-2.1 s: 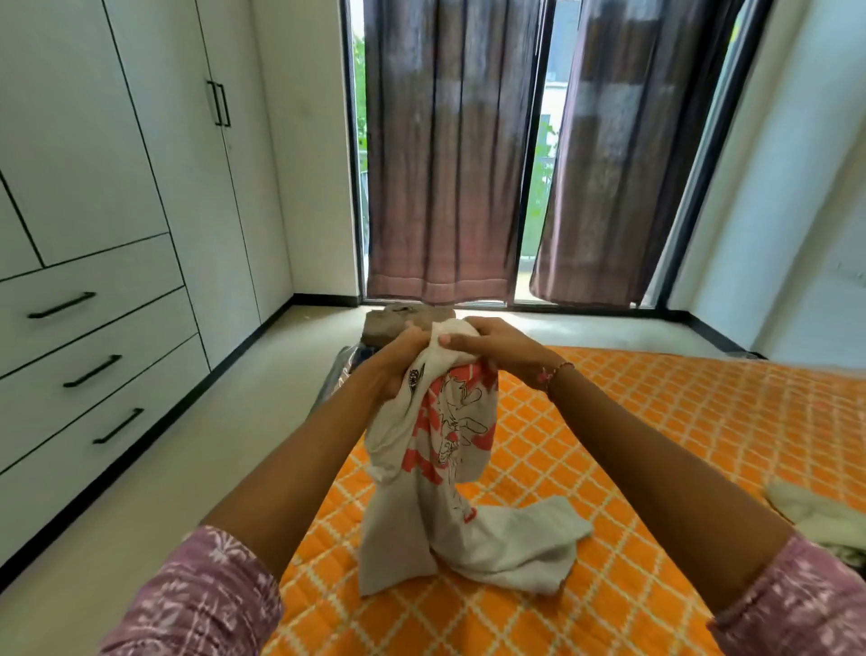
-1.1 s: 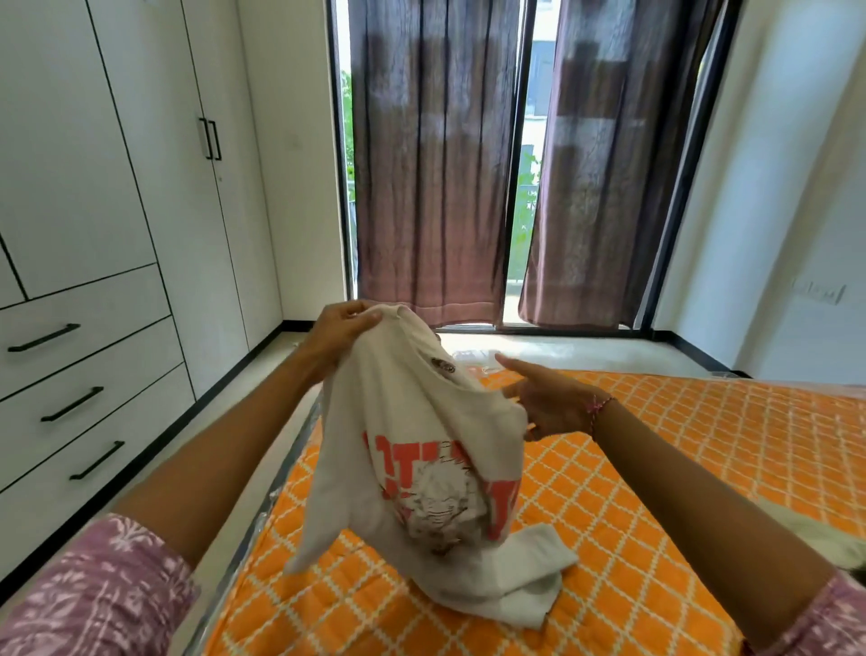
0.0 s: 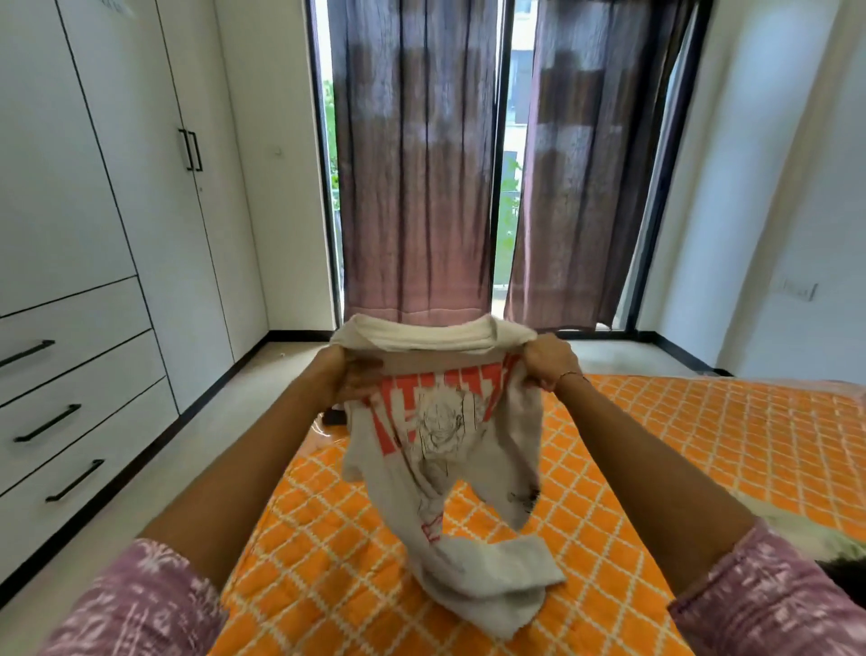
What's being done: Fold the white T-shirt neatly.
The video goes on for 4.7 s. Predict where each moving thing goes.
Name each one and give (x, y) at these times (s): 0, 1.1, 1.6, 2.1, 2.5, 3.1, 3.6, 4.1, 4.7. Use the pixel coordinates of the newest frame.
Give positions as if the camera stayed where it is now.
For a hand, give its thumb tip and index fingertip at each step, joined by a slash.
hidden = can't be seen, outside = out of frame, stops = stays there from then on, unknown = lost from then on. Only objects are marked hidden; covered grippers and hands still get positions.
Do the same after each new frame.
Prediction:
white T-shirt with red print: (440, 467) (471, 411) (481, 451) (491, 489) (489, 486) (491, 492) (500, 566) (492, 591) (485, 576)
left hand: (363, 340)/(377, 352) (426, 318)/(455, 322) unknown
right hand: (519, 341)/(521, 348) (515, 327)/(506, 328) unknown

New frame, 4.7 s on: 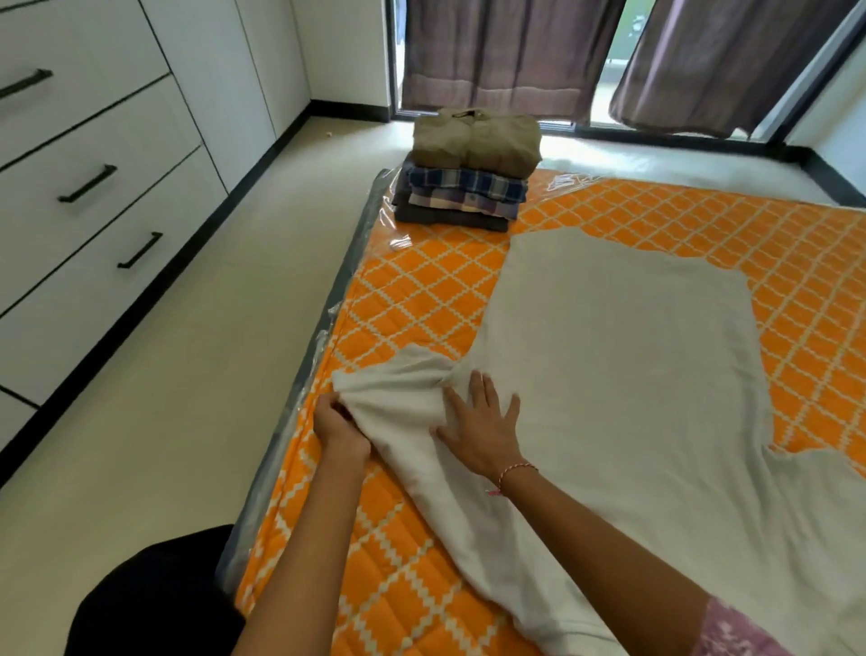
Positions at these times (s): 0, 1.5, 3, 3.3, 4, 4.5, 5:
white T-shirt with red print: (616, 433) (656, 455) (654, 481) (648, 444) (626, 391) (620, 398) (627, 425)
left hand: (348, 392)/(345, 399) (498, 531)/(506, 516) (511, 472)/(487, 453) (526, 325)/(535, 327) (564, 252)/(557, 259) (573, 262)/(566, 260) (556, 306)/(550, 308)
right hand: (434, 422)/(448, 380) (632, 475)/(627, 460) (558, 495)/(571, 475) (564, 333)/(564, 322) (609, 277)/(601, 277) (600, 279)/(598, 268) (617, 322)/(623, 319)

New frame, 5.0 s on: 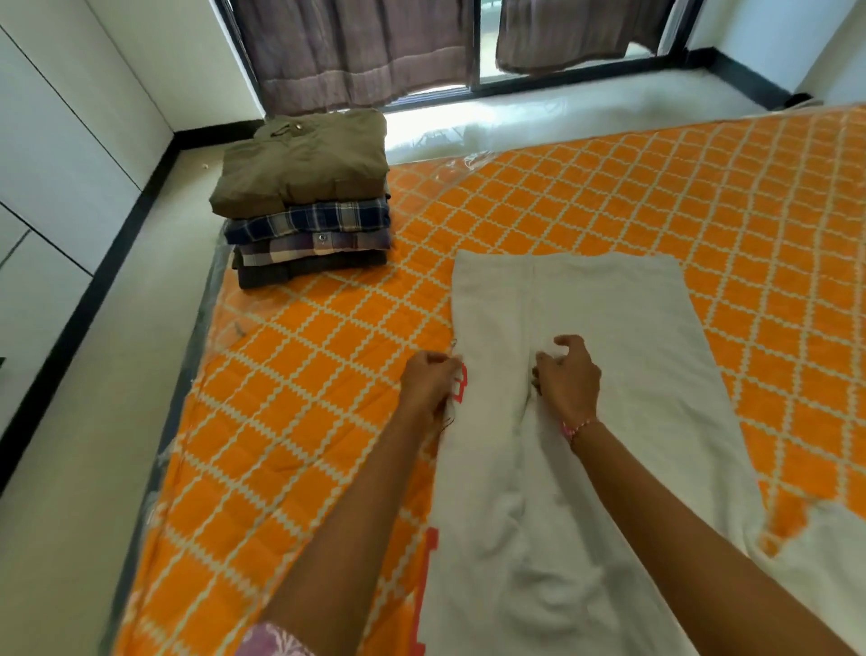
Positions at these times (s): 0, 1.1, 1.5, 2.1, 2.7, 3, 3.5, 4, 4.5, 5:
white T-shirt with red print: (582, 500) (618, 598) (620, 586) outside (556, 636) (542, 632) (551, 646) (547, 626) (546, 602) (545, 463)
left hand: (459, 358)/(453, 361) outside/(595, 628) outside/(753, 629) (646, 573)/(723, 611) (419, 630)/outside (368, 636)/outside outside outside/(510, 638) (554, 583)/(533, 525) (573, 336)/(562, 310)
right hand: (540, 357)/(547, 346) (671, 629)/(657, 577) outside outside/(664, 598) outside outside (531, 640)/(515, 643) outside/(536, 615) (579, 525)/(603, 461) (629, 303)/(656, 305)

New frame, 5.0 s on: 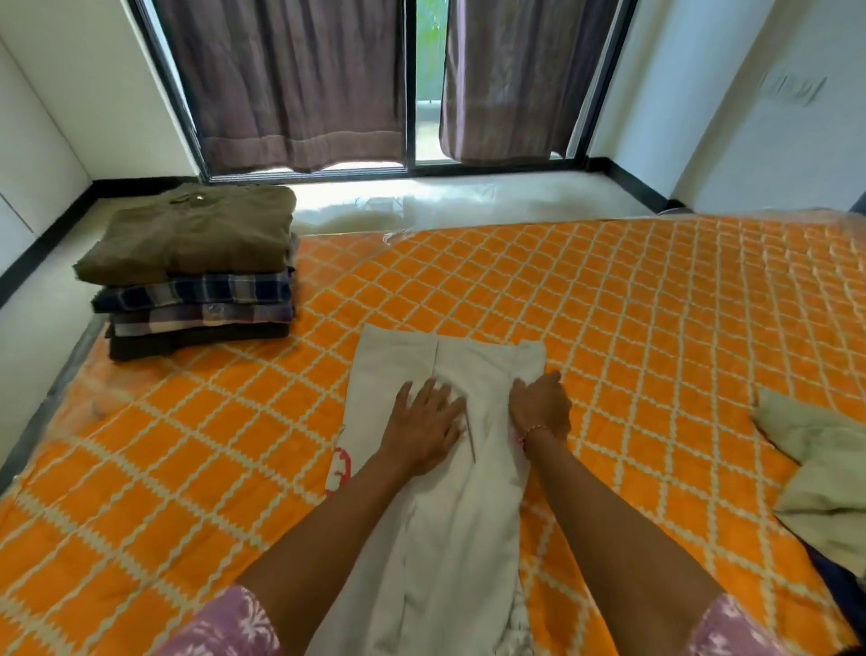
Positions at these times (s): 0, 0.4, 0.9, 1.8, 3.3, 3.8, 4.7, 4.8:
white T-shirt with red print: (440, 555) (449, 524) (452, 527) (429, 544) outside outside (417, 520) (413, 533)
left hand: (464, 417)/(460, 388) (475, 384)/(442, 342) (470, 387)/(467, 382) (429, 501)/(430, 502) outside outside/(385, 603) (372, 349)/(372, 335) (363, 361)/(365, 338)
right hand: (521, 381)/(548, 383) (521, 340)/(532, 341) (510, 344)/(519, 353) (448, 360)/(441, 350) outside (416, 581)/(459, 488) (464, 332)/(462, 324) (472, 342)/(469, 328)

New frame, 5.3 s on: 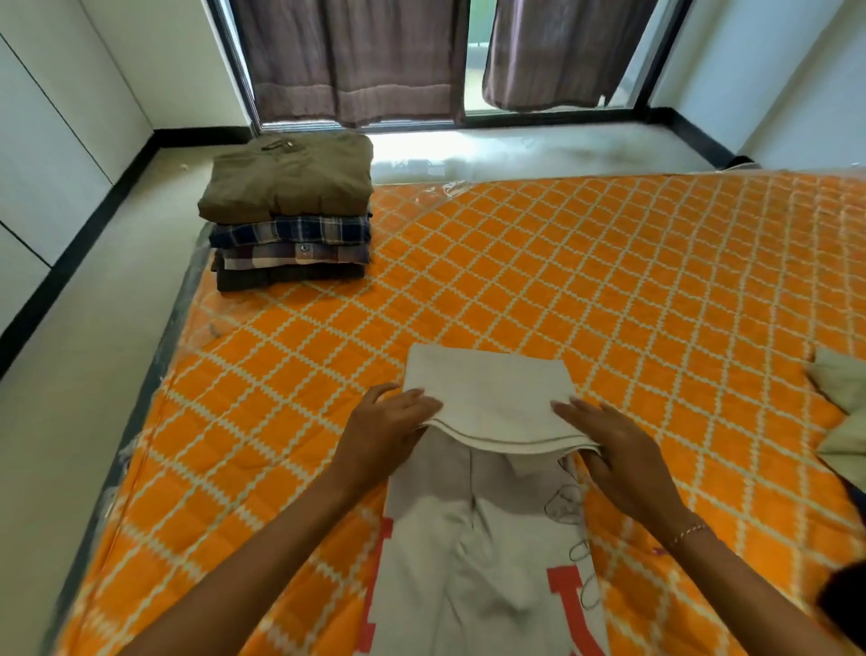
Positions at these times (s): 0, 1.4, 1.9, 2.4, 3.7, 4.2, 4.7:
white T-shirt with red print: (484, 521) (482, 589) (509, 547) (496, 480) (488, 483) (318, 357) (287, 349)
left hand: (425, 429)/(434, 420) outside (468, 589)/(461, 600) (427, 405)/(424, 411) (427, 516)/(417, 486) (214, 362)/(205, 346) (203, 404)/(185, 361)
right hand: (582, 448)/(560, 407) outside (617, 589)/(576, 567) (580, 415)/(568, 433) (545, 498)/(546, 465) (336, 342)/(338, 325) (348, 355)/(364, 328)

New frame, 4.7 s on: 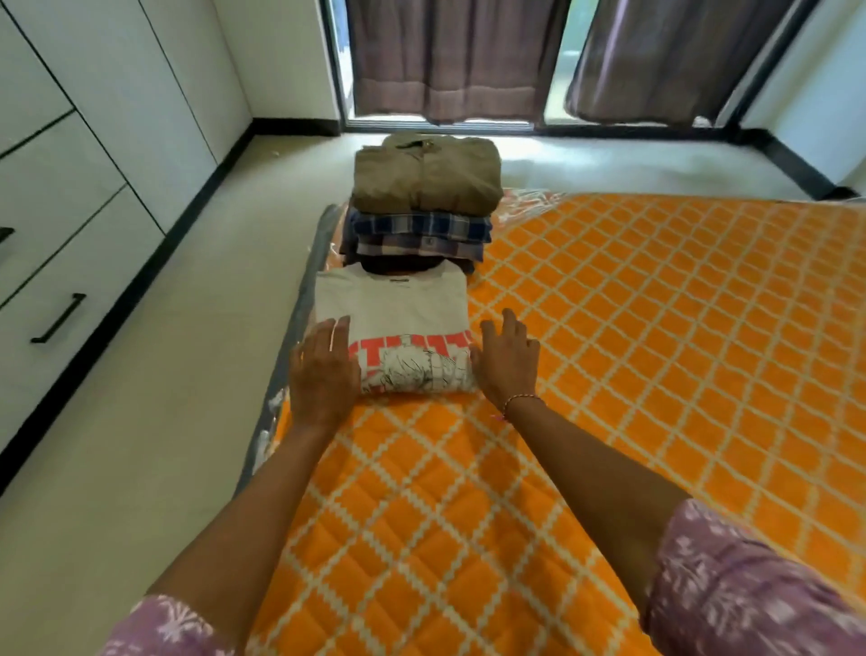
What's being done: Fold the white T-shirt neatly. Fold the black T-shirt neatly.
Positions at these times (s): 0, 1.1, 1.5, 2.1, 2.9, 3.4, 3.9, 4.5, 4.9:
white T-shirt with red print: (396, 331) (367, 332) stops
left hand: (349, 369)/(339, 329) outside outside outside (300, 81)/(348, 87) (525, 172)/(528, 172) outside/(850, 83) outside outside
right hand: (475, 343)/(488, 320) outside outside outside (646, 82)/(619, 55) outside (852, 89)/(797, 112) (852, 269)/(856, 276) outside

